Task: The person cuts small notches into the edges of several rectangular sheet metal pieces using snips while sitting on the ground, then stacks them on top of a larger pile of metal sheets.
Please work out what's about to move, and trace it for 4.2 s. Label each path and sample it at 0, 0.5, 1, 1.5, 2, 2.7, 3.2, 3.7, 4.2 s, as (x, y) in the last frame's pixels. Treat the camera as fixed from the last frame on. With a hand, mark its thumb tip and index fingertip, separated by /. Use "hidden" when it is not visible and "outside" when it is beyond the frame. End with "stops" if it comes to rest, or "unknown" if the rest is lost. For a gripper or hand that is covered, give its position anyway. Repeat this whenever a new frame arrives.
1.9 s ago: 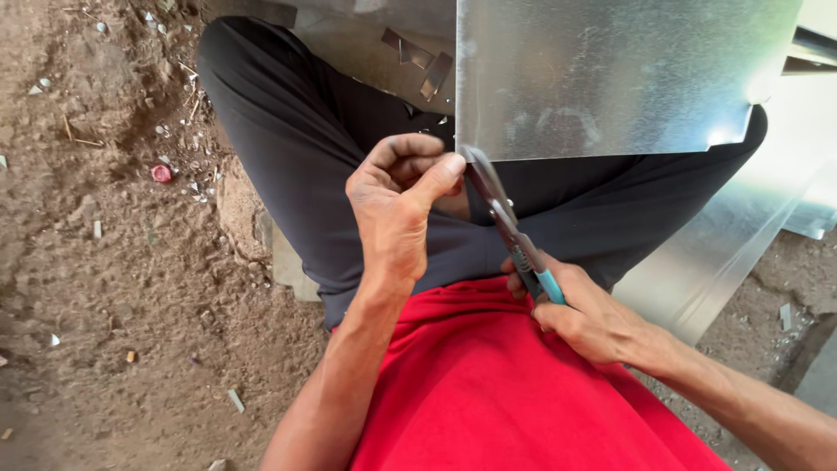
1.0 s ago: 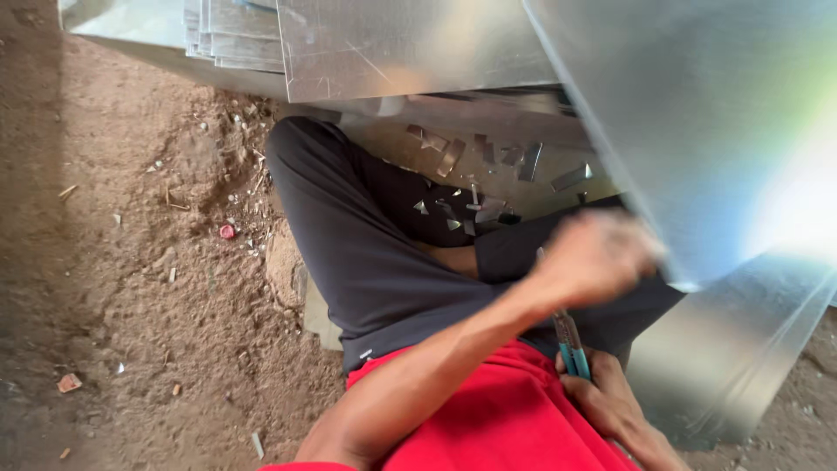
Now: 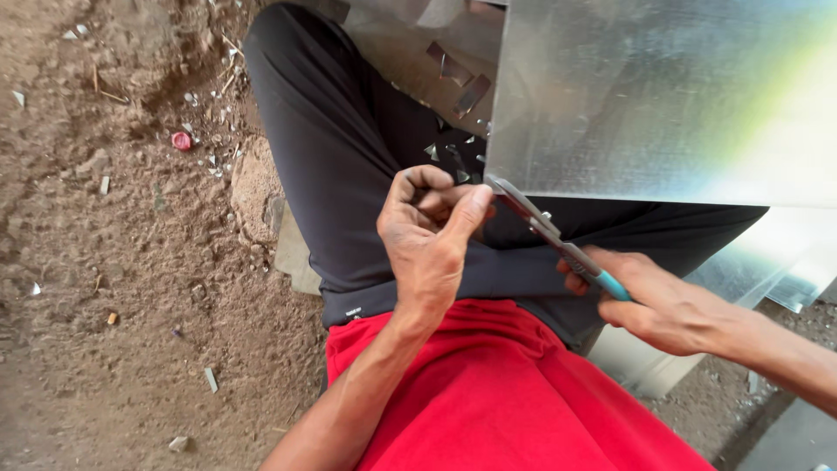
tin snips with teal handles: (560, 242) (566, 249) (585, 326) (588, 310) (578, 297) (579, 328) (648, 324) (642, 317) (594, 325)
rectangular shiny metal sheet: (674, 92) (669, 89) (627, 93) (693, 129) (728, 173) (744, 171) (681, 140) (659, 136) (684, 150)
left hand: (481, 191)/(451, 181) (484, 189)/(461, 182) (427, 99)/(425, 129) (606, 199)/(608, 193) (611, 221)/(611, 221) (628, 129)/(597, 178) (704, 267)/(691, 257) (693, 259)/(674, 246) (559, 207)/(543, 199)
right hand: (606, 311)/(563, 268) (617, 293)/(609, 285) (587, 379)/(585, 373) (578, 371)/(564, 348) (557, 366)/(549, 340) (572, 390)/(558, 362) (612, 379)/(599, 339) (607, 368)/(596, 357) (604, 394)/(585, 344)

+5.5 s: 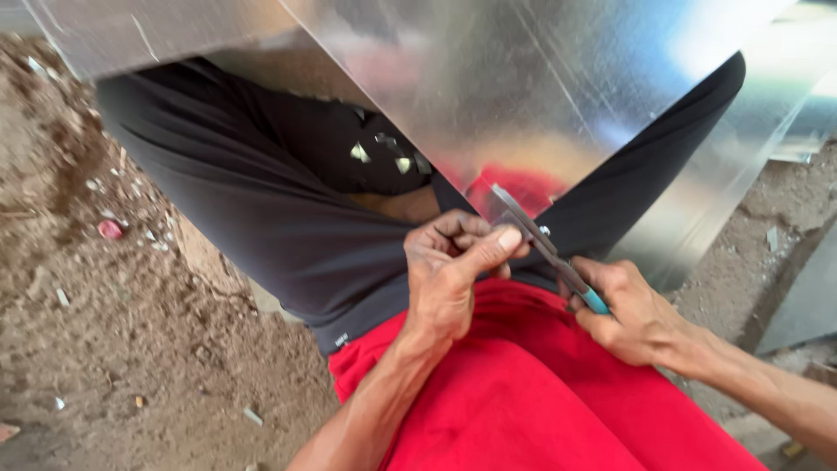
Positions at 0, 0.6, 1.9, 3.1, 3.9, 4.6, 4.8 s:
tin snips with teal handles: (549, 251) (544, 249) (639, 226) (622, 256) (617, 237) (584, 270) (596, 259)
rectangular shiny metal sheet: (523, 72) (508, 52) (392, 5) (391, 37) (394, 49) (407, 37) (432, 30)
left hand: (508, 238)/(499, 238) (510, 248)/(498, 248) (674, 174)/(659, 162) (673, 173)/(641, 122) (662, 187)/(604, 116) (533, 193)/(531, 174) (550, 181)/(537, 161)
right hand: (578, 316)/(571, 296) (575, 311)/(566, 296) (610, 299)/(593, 242) (615, 333)/(588, 276) (607, 302)/(596, 285) (585, 322)/(580, 316) (609, 311)/(611, 304)

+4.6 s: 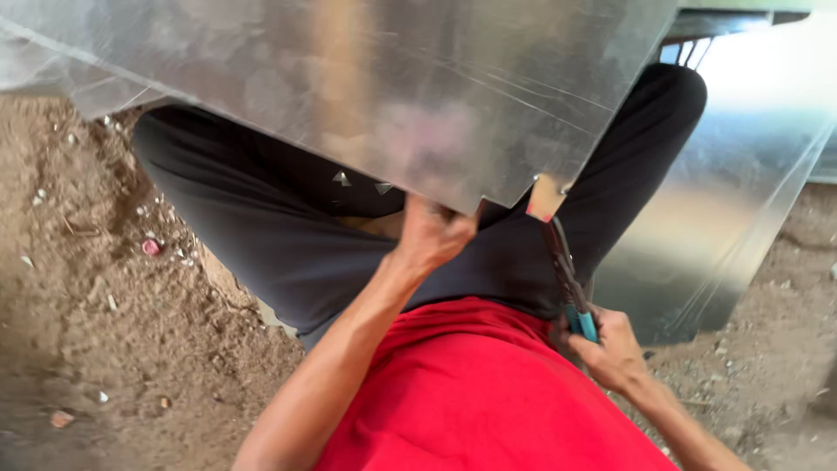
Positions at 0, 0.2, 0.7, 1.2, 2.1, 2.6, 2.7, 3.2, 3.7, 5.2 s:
tin snips with teal handles: (569, 279) (578, 266) (605, 220) (599, 218) (515, 267) (510, 313) (502, 322) (500, 286) (463, 220) (537, 231)
rectangular shiny metal sheet: (392, 72) (409, 66) (451, 60) (436, 71) (813, 244) (782, 200) (732, 181) stops
rectangular shiny metal sheet: outside outside outside outside outside outside outside outside outside (346, 64)
left hand: (485, 198)/(477, 180) (492, 185)/(479, 167) (510, 193)/(488, 172) (503, 212)/(474, 172) (718, 300)/(713, 262) (647, 295)/(658, 291) (595, 285)/(609, 280) (360, 84)/(322, 58) (261, 156)/(266, 151) (491, 135)/(500, 126)
right hand: (571, 332)/(568, 326) (592, 320)/(597, 312) (658, 290)/(626, 250) (657, 266)/(649, 258) (530, 340)/(536, 335) (531, 332)/(542, 316) (530, 333)/(539, 318) (531, 321)/(536, 307) (491, 280)/(477, 266) (521, 315)/(497, 259)

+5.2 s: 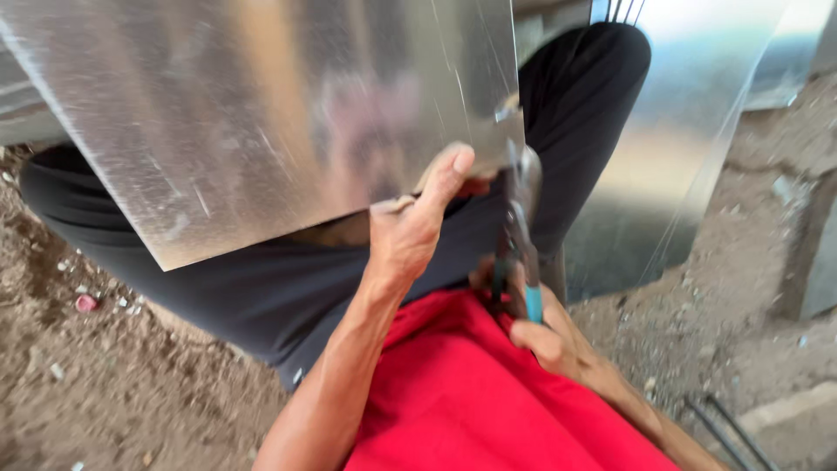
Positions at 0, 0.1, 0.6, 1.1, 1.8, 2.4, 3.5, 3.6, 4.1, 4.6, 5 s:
tin snips with teal handles: (519, 235) (516, 227) (515, 216) (509, 211) (552, 203) (553, 200) (443, 222) (411, 222) (401, 222) (504, 222) (506, 219)
rectangular shiny metal sheet: (288, 98) (295, 98) (299, 114) (300, 117) (194, 114) (372, 48) (258, 115) (242, 116) (247, 114) (264, 109) (247, 114)
left hand: (464, 158)/(469, 143) (473, 145)/(471, 125) (466, 172)/(463, 153) (467, 180)/(471, 161) (421, 146)/(392, 144) (564, 131)/(556, 117) (279, 261)/(227, 227) (270, 270)/(206, 232) (276, 282)/(225, 232) (389, 195)/(368, 191) (376, 213)/(343, 203)
right hand: (519, 325)/(484, 268) (520, 323)/(485, 256) (524, 306)/(490, 248) (499, 288)/(486, 270) (542, 273)/(535, 268) (541, 283)/(518, 250) (527, 283)/(450, 234) (500, 277)/(422, 231) (475, 272)/(454, 258) (531, 297)/(524, 290) (531, 281)/(521, 271)

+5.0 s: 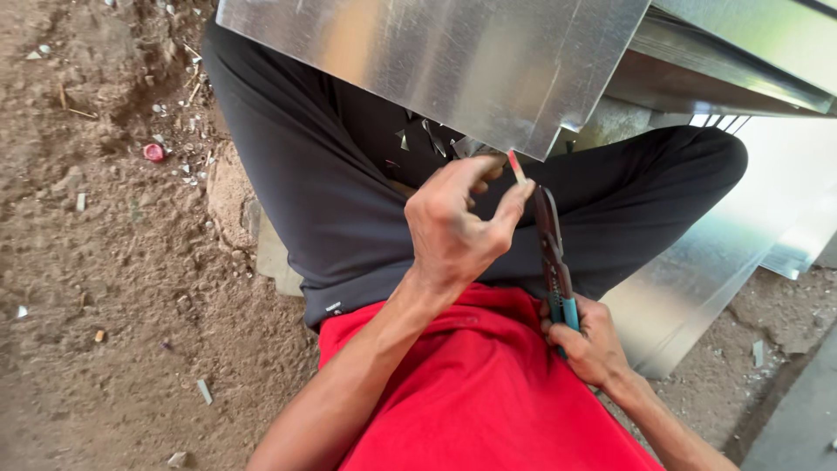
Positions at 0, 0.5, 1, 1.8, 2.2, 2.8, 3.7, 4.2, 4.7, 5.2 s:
tin snips with teal handles: (556, 266) (547, 262) (550, 255) (493, 229) (529, 261) (554, 248) (523, 185) (557, 245) (565, 274) (577, 249)
rectangular shiny metal sheet: (451, 59) (440, 45) (544, 55) (593, 84) (599, 33) outside (576, 13) (623, 0) (639, 57) (702, 91)
left hand: (524, 182)/(504, 161) (502, 170)/(496, 160) (376, 88)/(381, 91) (435, 164)/(384, 162) outside/(452, 56) (394, 61)/(406, 62) (422, 152)/(380, 159) outside (634, 137)/(635, 156) (578, 147)/(583, 154)
right hand: (554, 327)/(546, 316) (547, 324)/(541, 318) (548, 314)/(537, 304) (523, 299)/(508, 287) (540, 321)/(537, 315) (559, 306)/(546, 301) (568, 223)/(552, 212) (582, 292)/(582, 282) (561, 325)/(555, 321) (560, 320)/(539, 290)

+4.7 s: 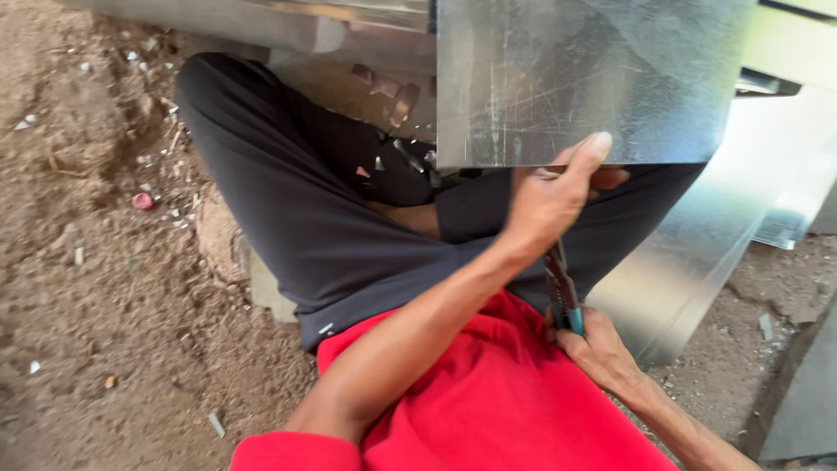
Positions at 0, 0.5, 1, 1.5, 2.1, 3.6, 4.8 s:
tin snips with teal handles: (561, 281) (564, 258) (554, 257) (578, 290) (625, 267) (517, 254) (529, 266)
rectangular shiny metal sheet: (588, 72) (651, 98) (626, 119) (614, 107) (559, 81) (511, 91) (526, 74)
left hand: (596, 148)/(603, 164) (541, 165)/(549, 170) (540, 167)/(540, 172) (543, 111)/(539, 153) (653, 205)/(642, 192) (457, 196)/(456, 194) (450, 200)/(431, 191)
right hand: (563, 334)/(557, 330) (556, 331)/(533, 303) (547, 319)/(538, 307) (573, 349)/(548, 324) (599, 327)/(585, 290) (546, 324)/(511, 275) (557, 312)/(548, 300)

